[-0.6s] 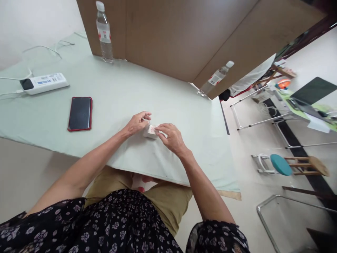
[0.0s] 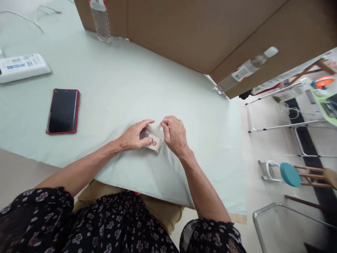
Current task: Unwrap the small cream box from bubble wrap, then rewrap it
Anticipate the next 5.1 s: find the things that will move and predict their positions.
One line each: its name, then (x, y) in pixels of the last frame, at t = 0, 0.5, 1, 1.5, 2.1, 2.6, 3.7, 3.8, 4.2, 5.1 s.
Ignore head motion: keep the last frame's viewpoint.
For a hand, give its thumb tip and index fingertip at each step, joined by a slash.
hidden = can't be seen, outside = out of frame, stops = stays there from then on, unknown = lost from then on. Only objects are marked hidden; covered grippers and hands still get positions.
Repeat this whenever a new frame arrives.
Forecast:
small cream box with red logo: (154, 143) (149, 141) (149, 139) (149, 139) (149, 139) (149, 139) (162, 130) (182, 130) (194, 135) (197, 136)
clear bubble wrap sheet: (154, 139) (153, 131) (152, 131) (155, 127) (158, 123) (154, 121) (152, 129) (152, 129) (151, 129) (155, 125)
left hand: (152, 140)/(154, 122) (151, 131)/(153, 117) (147, 124)/(150, 117) (147, 122)/(145, 116) (131, 116)/(132, 119) (143, 123)/(143, 115) (138, 133)/(144, 130) (138, 132)/(144, 130) (131, 121)/(132, 119) (143, 134)/(148, 125)
right hand: (164, 123)/(160, 126) (162, 91)/(160, 96) (161, 121)/(160, 124) (171, 118)/(166, 126) (178, 117)/(173, 123) (167, 125)/(169, 116) (160, 135)/(163, 123) (178, 134)/(185, 123) (192, 136)/(196, 131) (156, 145)/(161, 130)

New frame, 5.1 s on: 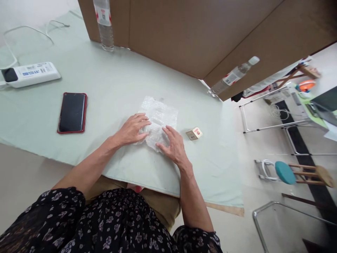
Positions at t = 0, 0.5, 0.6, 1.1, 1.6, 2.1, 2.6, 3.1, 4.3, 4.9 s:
small cream box with red logo: (194, 134) (194, 134) (194, 134) (166, 125) (157, 129) stops
clear bubble wrap sheet: (156, 124) (157, 127) (157, 127) (157, 125) (157, 125) (157, 125) (157, 125) (157, 125) (164, 119) (163, 119)
left hand: (146, 132)/(151, 124) (146, 131)/(150, 125) (148, 136)/(152, 126) (148, 140)/(152, 119) (147, 140)/(152, 119) (147, 131)/(151, 119) unknown
right hand: (158, 142)/(162, 129) (195, 139)/(201, 133) (190, 136)/(203, 129) (163, 131)/(168, 119) (158, 135)/(157, 123) (164, 145)/(165, 134) (154, 150)/(152, 144) (157, 146)/(154, 145) (162, 127)/(161, 129) (160, 133)/(158, 132)

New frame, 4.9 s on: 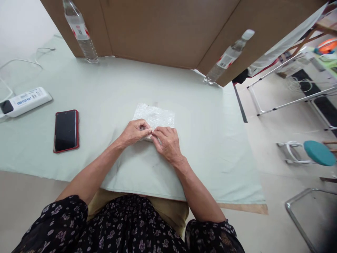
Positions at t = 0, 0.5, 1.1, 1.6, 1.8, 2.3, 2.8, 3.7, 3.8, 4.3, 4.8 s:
clear bubble wrap sheet: (154, 120) (153, 121) (151, 121) (153, 120) (154, 120) (158, 120) (160, 121) (162, 126) (161, 126) (161, 125) (158, 123)
left hand: (152, 131)/(148, 132) (145, 131)/(144, 121) (135, 130)/(129, 126) (143, 133)/(137, 132) (142, 133)/(139, 130) (146, 129)/(144, 127) (149, 134)/(151, 132) (148, 137)/(157, 132) (149, 137)/(157, 132) (150, 137)/(158, 134) (151, 137)/(159, 131)
right hand: (152, 135)/(152, 135) (151, 135)/(150, 134) (151, 135)/(147, 130) (151, 135)/(147, 131) (150, 135)/(146, 130) (151, 135)/(148, 133) (153, 138)/(149, 133) (165, 133)/(177, 124) (163, 133)/(176, 122) (163, 133)/(175, 120) (160, 127)/(171, 118)

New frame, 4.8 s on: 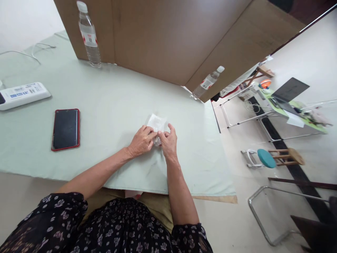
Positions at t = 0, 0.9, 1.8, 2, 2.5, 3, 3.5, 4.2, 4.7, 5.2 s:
clear bubble wrap sheet: (157, 127) (153, 124) (153, 127) (154, 130) (152, 139) (152, 136) (150, 138) (151, 138) (148, 136) (146, 136)
left hand: (150, 139)/(157, 134) (150, 136)/(151, 132) (152, 136)/(155, 132) (151, 135)/(150, 125) (149, 137)/(152, 132) (154, 139)/(154, 131) (154, 137)/(153, 133) (151, 138)/(150, 138) (149, 132)/(148, 133) (146, 132)/(146, 132)
right hand: (159, 131)/(167, 124) (153, 139)/(152, 124) (153, 124)/(156, 125) (154, 127)/(153, 127) (153, 141)/(151, 133) (157, 134)/(156, 139) (151, 142)/(151, 136) (153, 129)/(151, 132) (151, 130)/(149, 130) (149, 133)/(146, 132)

